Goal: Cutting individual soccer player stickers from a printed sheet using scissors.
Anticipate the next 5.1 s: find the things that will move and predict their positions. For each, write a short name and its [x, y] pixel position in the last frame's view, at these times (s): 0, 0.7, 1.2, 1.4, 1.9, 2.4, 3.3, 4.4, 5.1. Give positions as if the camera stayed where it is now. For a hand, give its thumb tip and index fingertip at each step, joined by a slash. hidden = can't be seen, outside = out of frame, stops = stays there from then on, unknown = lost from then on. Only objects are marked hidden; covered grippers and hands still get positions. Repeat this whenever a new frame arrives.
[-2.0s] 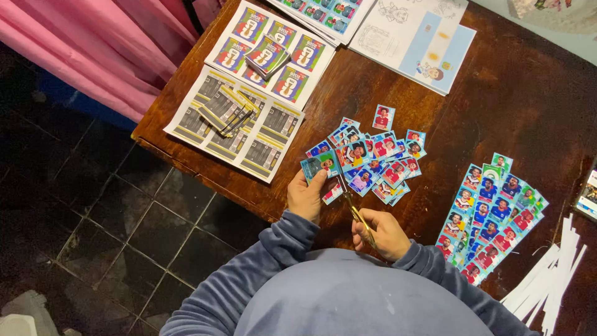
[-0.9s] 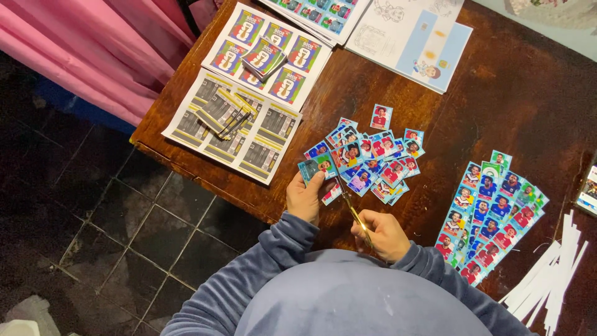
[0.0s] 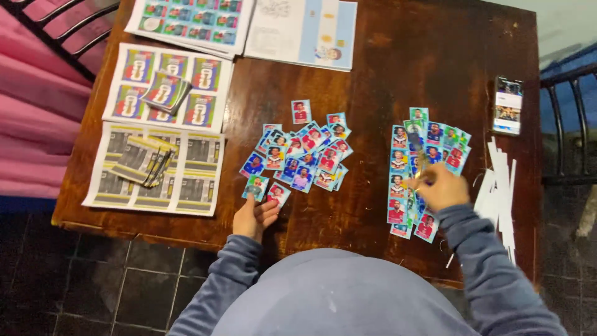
gold-handled scissors: [419, 161] [425, 84] [446, 63] [511, 20] [562, 56] [351, 139] [306, 214] stops
strip of green player stickers: [419, 118] [419, 111] [422, 96] [443, 89] [437, 65] [245, 214] [243, 219] [248, 215] [247, 213]
blue player sticker strip with green emblem: [415, 154] [415, 154] [415, 143] [421, 127] [402, 149] stops
strip of red player stickers: [444, 191] [444, 191] [436, 174] [438, 152] [438, 168] stops
strip of blue player stickers: [433, 154] [433, 154] [431, 143] [432, 142] stops
left hand: [249, 195]/[267, 200] [253, 216]/[253, 216] [251, 216]/[250, 214] [256, 215]/[255, 213] [308, 228]/[316, 216] [271, 199]/[270, 184] [272, 207]/[275, 196] stops
right hand: [405, 182]/[426, 177] [410, 110]/[440, 100] [427, 94]/[440, 88] [469, 62]/[486, 58] [504, 64]/[533, 55] [326, 179]/[331, 173] [318, 245]/[322, 248] stops

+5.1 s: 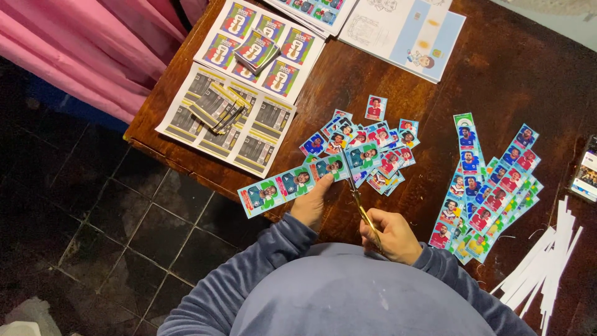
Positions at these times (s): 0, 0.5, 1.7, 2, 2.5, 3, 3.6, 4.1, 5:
gold-handled scissors: [355, 193] [353, 192] [352, 193] [352, 193] [348, 188] [379, 198] [509, 266] [572, 248] [452, 166]
strip of green player stickers: [310, 177] [308, 174] [289, 182] [289, 182] [287, 183] [315, 181] [474, 213] [459, 213] [394, 167]
left hand: [328, 178]/[330, 170] [326, 176]/[329, 168] [324, 175]/[327, 167] [324, 175]/[328, 168] [322, 175]/[325, 168] [355, 177]/[359, 165] [519, 234]/[525, 224] [500, 238]/[505, 228] [393, 190]/[379, 155]
right hand: [364, 228]/[364, 233] [358, 223]/[361, 230] [357, 222]/[358, 228] [356, 222]/[358, 228] [354, 226]/[358, 230] [378, 233]/[381, 237] [482, 292]/[484, 297] [538, 268]/[533, 266] [426, 210]/[429, 206]

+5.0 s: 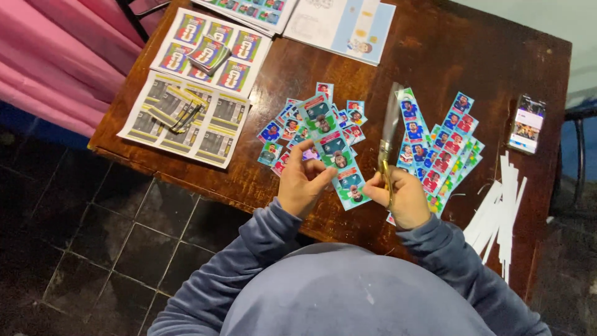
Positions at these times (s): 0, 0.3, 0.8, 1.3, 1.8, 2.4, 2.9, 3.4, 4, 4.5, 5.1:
gold-handled scissors: [385, 147] [389, 148] [367, 193] stops
strip of green player stickers: [334, 152] [338, 136] [318, 108] [324, 109] [323, 111] stops
left hand: [333, 172]/[319, 142] [352, 183]/[351, 160] [347, 168]/[335, 136] [346, 167]/[339, 136] [346, 167]/[337, 136] stops
right hand: [367, 190]/[370, 187] [369, 188]/[375, 186] [375, 236]/[374, 231] [376, 231]/[372, 229] [375, 231]/[372, 231] [374, 232]/[373, 232] stops

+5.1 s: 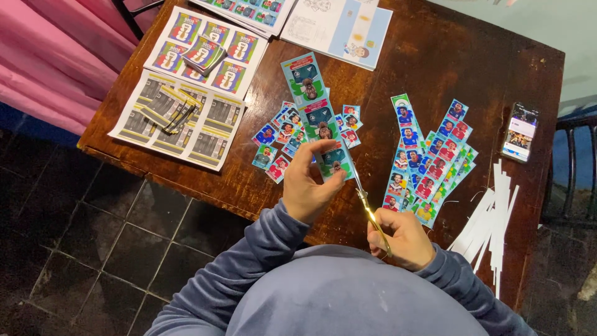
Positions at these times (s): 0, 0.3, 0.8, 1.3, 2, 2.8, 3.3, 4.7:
gold-handled scissors: [362, 195] [361, 194] [360, 196] [369, 204] [373, 206] [368, 212] [372, 214] [377, 213]
strip of green player stickers: [318, 119] [317, 118] [317, 131] [336, 143] [343, 149] [333, 156] [344, 175] [355, 187]
left hand: [342, 173]/[332, 143] [343, 172]/[332, 143] [327, 159]/[321, 134] [341, 173]/[336, 146] [345, 180]/[341, 151] [329, 164]/[323, 132] [336, 174]/[333, 147] [346, 184]/[344, 155]
right hand: [371, 235]/[374, 238] [368, 233]/[373, 237] [366, 236]/[375, 239] [373, 235]/[373, 236] [373, 232]/[373, 235] [367, 233]/[371, 236] [372, 236]/[367, 236] [370, 226]/[370, 226]

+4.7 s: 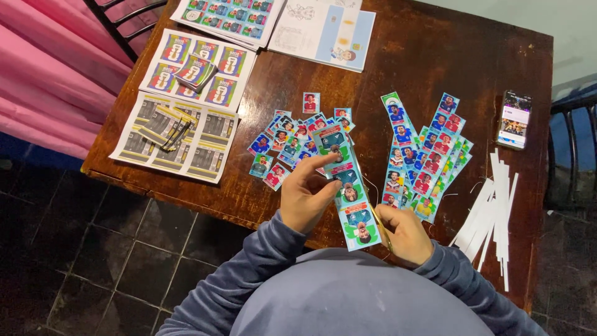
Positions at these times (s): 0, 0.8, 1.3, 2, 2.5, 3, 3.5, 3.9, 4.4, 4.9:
gold-handled scissors: [374, 213] [398, 225] [448, 261] [501, 246] [484, 213] [516, 215] [538, 232] [512, 183] [565, 212] [532, 212]
strip of green player stickers: [347, 188] [388, 195] [480, 231] [444, 203] [333, 166] [314, 176] [312, 160] [306, 154] [294, 156] [307, 159]
left hand: [338, 185]/[334, 157] [369, 195]/[373, 165] [442, 222]/[457, 196] [413, 195]/[407, 152] [315, 168]/[311, 167] [300, 173]/[293, 167] [297, 162]/[292, 167] [292, 157]/[293, 161] [279, 160]/[281, 161] [291, 162]/[293, 161]
right hand: [367, 225]/[367, 226] [389, 239]/[399, 244] [437, 271]/[443, 272] [527, 273]/[474, 268] [454, 234]/[504, 232] [555, 243]/[478, 237] [567, 266]/[497, 253] [510, 204]/[483, 205] [524, 222]/[527, 223] [516, 238]/[585, 218]

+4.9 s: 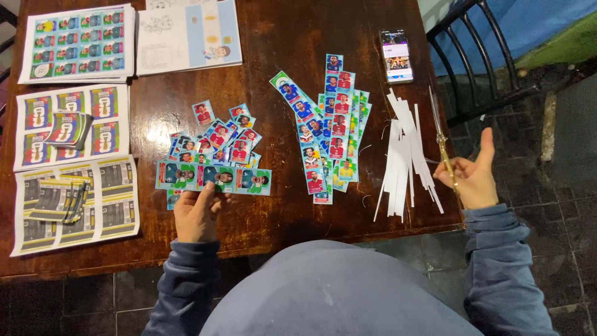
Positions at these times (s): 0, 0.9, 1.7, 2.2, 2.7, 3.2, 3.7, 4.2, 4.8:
gold-handled scissors: [442, 143] [397, 203] [509, 234] [550, 237] [426, 197] [300, 171] [286, 180] [262, 147] [262, 156]
strip of green player stickers: [214, 178] [234, 192] [234, 192] [234, 192] [234, 192] [239, 205] [240, 202] [183, 219] [141, 214]
left hand: [208, 185]/[211, 182] [318, 196]/[313, 162] [422, 164]/[420, 163] [439, 146]/[457, 137] [211, 193]/[201, 182] [259, 187]/[260, 180] [257, 201]/[255, 189] [220, 216]/[214, 196] [208, 199]/[201, 189]
right hand: [436, 172]/[484, 131] [431, 271]/[422, 157] [559, 312]/[495, 208] [587, 314]/[531, 209] [415, 228]/[423, 221] [309, 206]/[315, 201] [285, 204]/[294, 193] [265, 182]/[271, 171] [267, 185]/[273, 182]

